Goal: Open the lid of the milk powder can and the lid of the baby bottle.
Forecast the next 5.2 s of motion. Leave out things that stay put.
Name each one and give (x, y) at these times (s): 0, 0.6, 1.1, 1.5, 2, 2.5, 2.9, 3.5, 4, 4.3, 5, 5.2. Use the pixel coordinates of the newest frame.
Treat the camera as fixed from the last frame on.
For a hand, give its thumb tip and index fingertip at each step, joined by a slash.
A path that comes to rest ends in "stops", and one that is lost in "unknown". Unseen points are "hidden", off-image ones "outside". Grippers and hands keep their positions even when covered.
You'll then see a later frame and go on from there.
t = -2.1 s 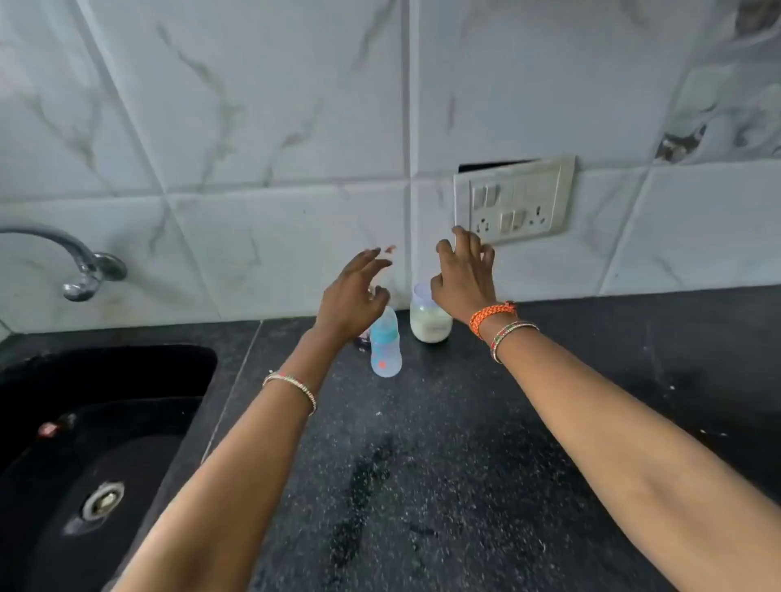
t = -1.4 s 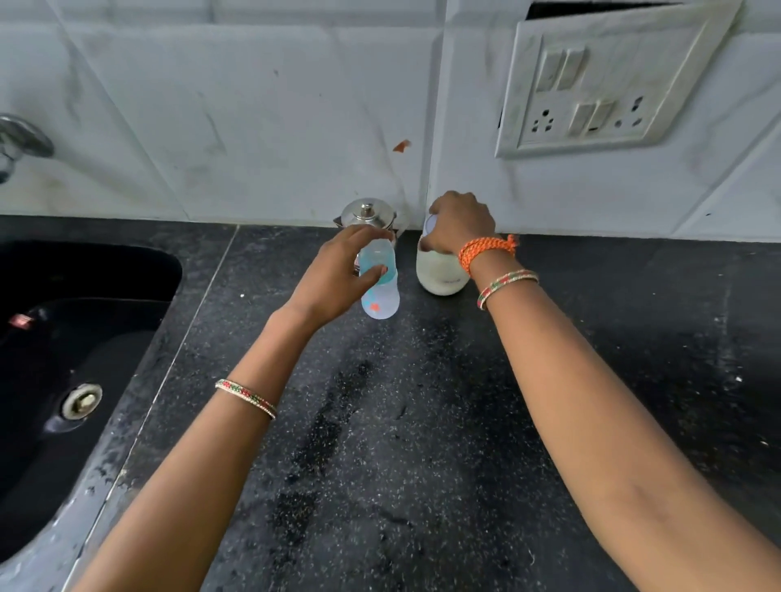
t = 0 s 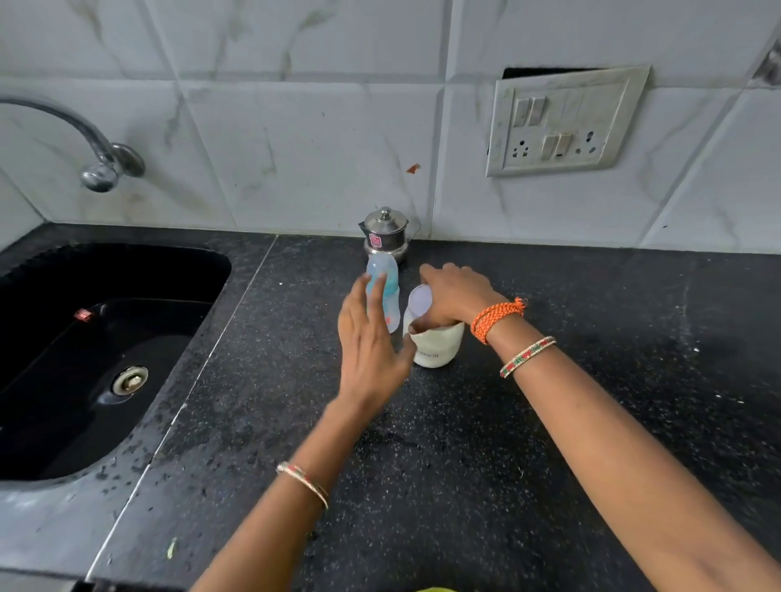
glass jar of milk powder: (436, 341) (424, 346) (432, 355) (434, 354) (434, 356) (433, 358) (458, 324) (451, 322) stops
lavender jar lid: (430, 300) (422, 315) (424, 321) (426, 322) (427, 320) (427, 326) (470, 296) (459, 384) stops
translucent baby bottle: (388, 312) (388, 312) (388, 312) (388, 312) (388, 312) (388, 312) (388, 312) (388, 312) (388, 312) (374, 326) (353, 362) (344, 372)
clear dome bottle cap: (382, 266) (382, 266) (382, 266) (382, 266) (382, 266) (382, 266) (382, 266) (382, 266) (382, 266) (363, 283) (358, 277) (371, 319)
teal bottle ring with nipple: (383, 284) (383, 284) (383, 284) (383, 284) (383, 284) (383, 284) (383, 284) (383, 284) (383, 284) (370, 298) (337, 331) (338, 340)
left hand: (414, 330)/(378, 273) (449, 362)/(414, 314) (451, 368)/(424, 329) (452, 365)/(423, 317) (453, 366)/(423, 318) (450, 370)/(416, 316) (473, 346)/(438, 295) (381, 364)/(399, 354) (378, 310)/(349, 280) (387, 316)/(374, 294) (357, 356)/(353, 329) (355, 366)/(345, 334)
right hand: (405, 331)/(425, 279) (399, 341)/(413, 296) (388, 335)/(399, 291) (399, 353)/(404, 295) (401, 342)/(420, 298) (421, 353)/(404, 309) (449, 323)/(464, 278) (439, 403)/(469, 391) (378, 270)/(389, 240) (355, 291)/(360, 277) (349, 284)/(354, 262) (371, 323)/(369, 308)

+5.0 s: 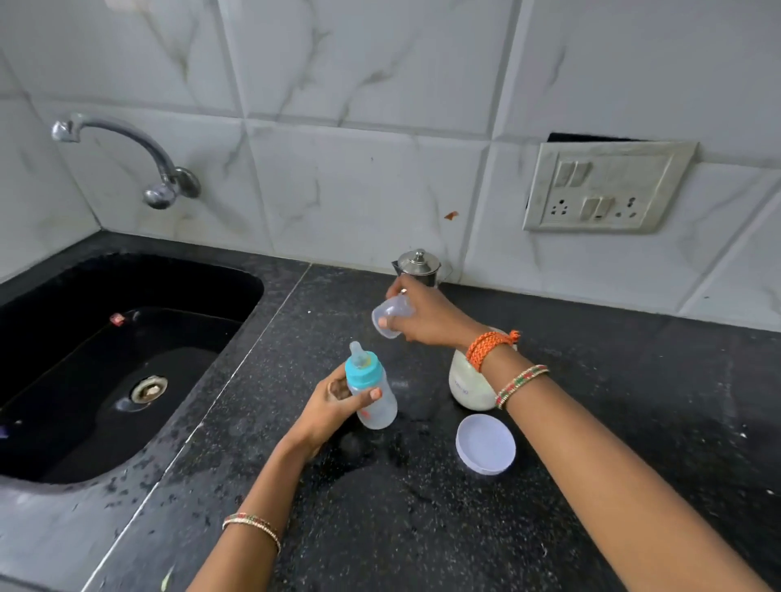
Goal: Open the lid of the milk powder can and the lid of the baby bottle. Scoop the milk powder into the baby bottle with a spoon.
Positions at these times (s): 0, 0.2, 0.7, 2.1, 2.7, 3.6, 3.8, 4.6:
translucent baby bottle: (375, 403) (365, 411) (367, 415) (368, 417) (368, 408) (372, 399) (381, 388) (379, 380)
clear dome bottle cap: (390, 316) (395, 359) hidden hidden (403, 359) stops
teal bottle ring with nipple: (364, 369) (363, 378) (360, 391) (360, 385) (376, 360) (414, 419) stops
left hand: (379, 396)/(378, 368) (376, 406)/(369, 372) (380, 404)/(368, 372) (380, 418)/(379, 386) (379, 420)/(378, 381) (384, 414)/(382, 375) (394, 402)/(387, 364) (441, 332)/(450, 319)
right hand: (381, 322)/(387, 301) (395, 363)/(394, 347) (328, 369)/(365, 358) (352, 398)/(345, 374) (388, 370)/(358, 362) (488, 331)/(494, 342) (486, 356)/(499, 340) (515, 341)/(501, 335)

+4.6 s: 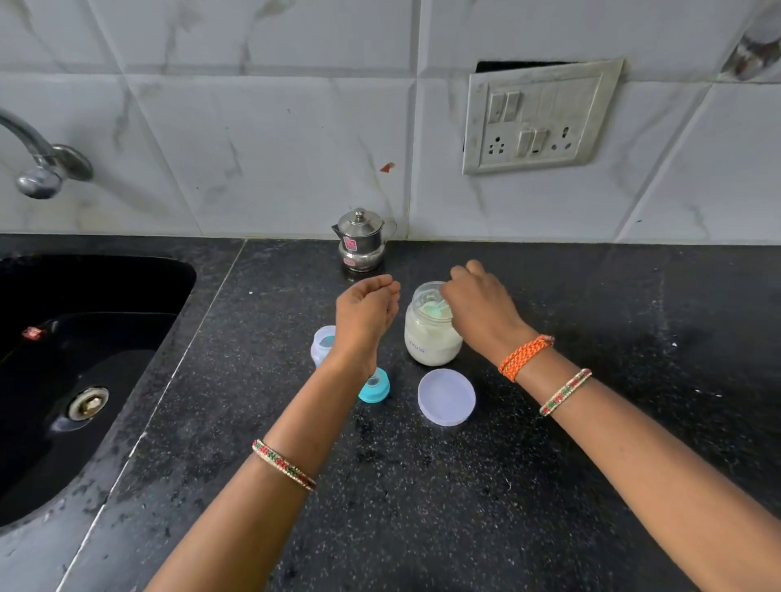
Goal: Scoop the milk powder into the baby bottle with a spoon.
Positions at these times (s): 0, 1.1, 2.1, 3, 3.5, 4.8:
mint green measuring scoop: (436, 308) (443, 302) (434, 310) (449, 300) (385, 289) (338, 334)
left hand: (385, 295)/(394, 279) (397, 328)/(399, 300) (401, 331)/(406, 306) (403, 336)/(408, 309) (272, 353)/(280, 303) (346, 365)/(326, 330)
right hand: (462, 292)/(449, 288) (465, 279)/(457, 281) (445, 293)/(435, 303) (487, 282)/(467, 291) (421, 268)/(404, 279) (371, 334)/(353, 332)

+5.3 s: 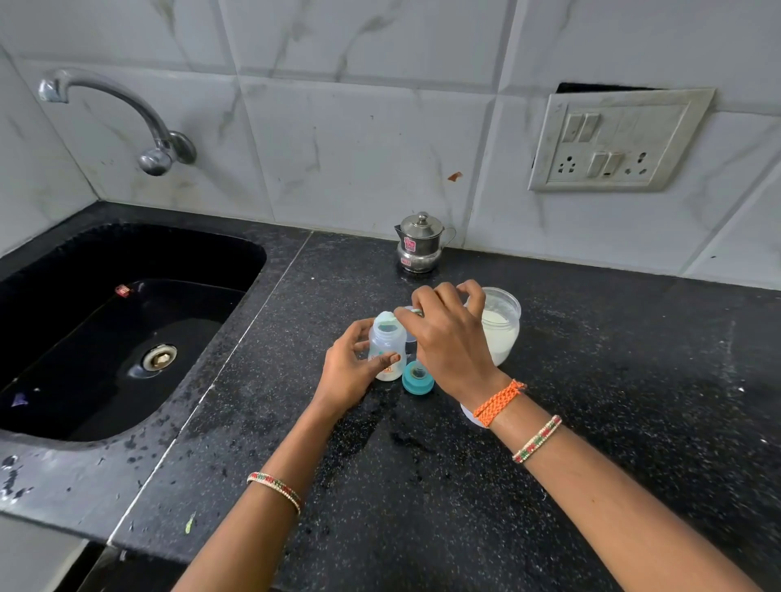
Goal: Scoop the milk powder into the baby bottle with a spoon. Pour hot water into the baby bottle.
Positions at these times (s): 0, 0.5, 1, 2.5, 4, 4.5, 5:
translucent baby bottle: (388, 348) (388, 344) (386, 333) (386, 333) (370, 303) (363, 294) (359, 298)
mint green measuring scoop: (395, 319) (447, 275) (489, 314) (499, 315) stops
small steel kettle: (420, 243) (420, 243) (420, 243) (420, 243) (425, 268) (425, 253) (421, 250)
left hand: (397, 354)/(384, 321) (402, 369)/(373, 309) (460, 323)/(453, 262) (376, 263)/(393, 237) (393, 306)/(378, 269) (393, 300)/(362, 239) (390, 302)/(354, 237)
right hand: (435, 315)/(414, 317) (484, 276)/(468, 262) (513, 299)/(500, 299) (461, 237)/(460, 221) (446, 260)/(467, 240) (437, 229)/(450, 206) (427, 224)/(436, 198)

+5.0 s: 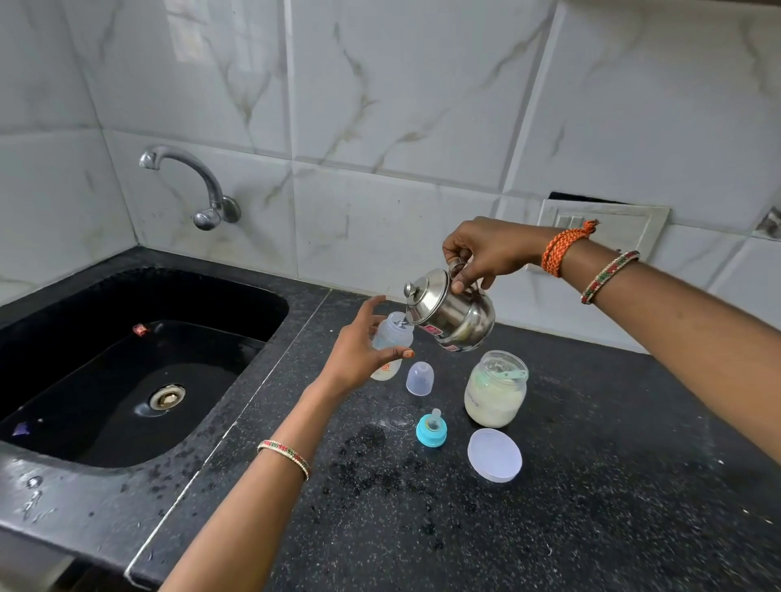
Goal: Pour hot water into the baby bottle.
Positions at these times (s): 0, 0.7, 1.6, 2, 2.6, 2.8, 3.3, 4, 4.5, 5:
translucent baby bottle: (390, 347) (384, 351) (390, 353) (397, 354) (391, 351) (392, 348) (396, 349) (405, 353) (412, 356) (415, 358)
small steel kettle: (450, 310) (441, 308) (442, 305) (437, 302) (444, 301) (444, 298) (447, 290) (458, 290) (465, 288) (470, 288)
left hand: (415, 353)/(386, 296) (409, 358)/(378, 298) (413, 356)/(386, 298) (411, 358)/(395, 328) (407, 354)/(398, 323) (409, 351)/(400, 320) (408, 351)/(402, 324) (415, 350)/(410, 328) (422, 354)/(416, 332) (427, 358)/(419, 335)
right hand: (453, 290)/(463, 271) (435, 292)/(446, 271) (429, 291)/(433, 268) (424, 287)/(424, 266) (430, 287)/(431, 266) (431, 285)/(432, 265) (433, 280)/(430, 259) (444, 279)/(438, 255) (450, 278)/(441, 254) (457, 279)/(444, 257)

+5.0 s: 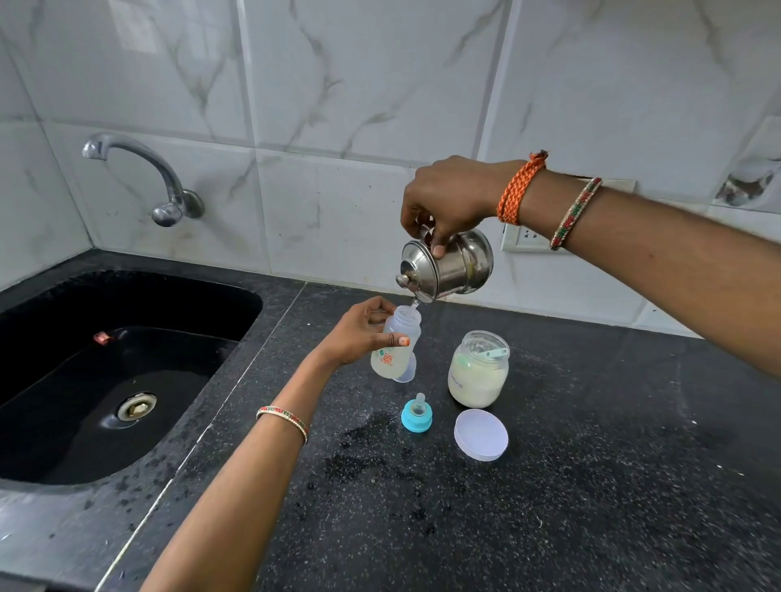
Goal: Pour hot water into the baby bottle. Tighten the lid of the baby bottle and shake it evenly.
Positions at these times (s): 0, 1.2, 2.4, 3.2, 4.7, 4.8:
translucent baby bottle: (395, 343) (391, 345) (373, 378) (373, 378) (375, 388) (375, 388)
teal bottle ring with nipple: (416, 415) (416, 415) (416, 415) (416, 415) (373, 355) (373, 356)
small steel kettle: (447, 265) (437, 285) (431, 286) (421, 287) (411, 290) (411, 290)
left hand: (407, 341)/(398, 319) (399, 343)/(391, 321) (351, 327)/(355, 317) (395, 312)/(401, 298) (381, 391)/(378, 364) (380, 392)/(377, 365)
right hand: (433, 257)/(418, 235) (427, 274)/(422, 251) (454, 286)/(465, 280) (444, 291)/(447, 282) (385, 363)/(364, 343) (383, 366)/(366, 344)

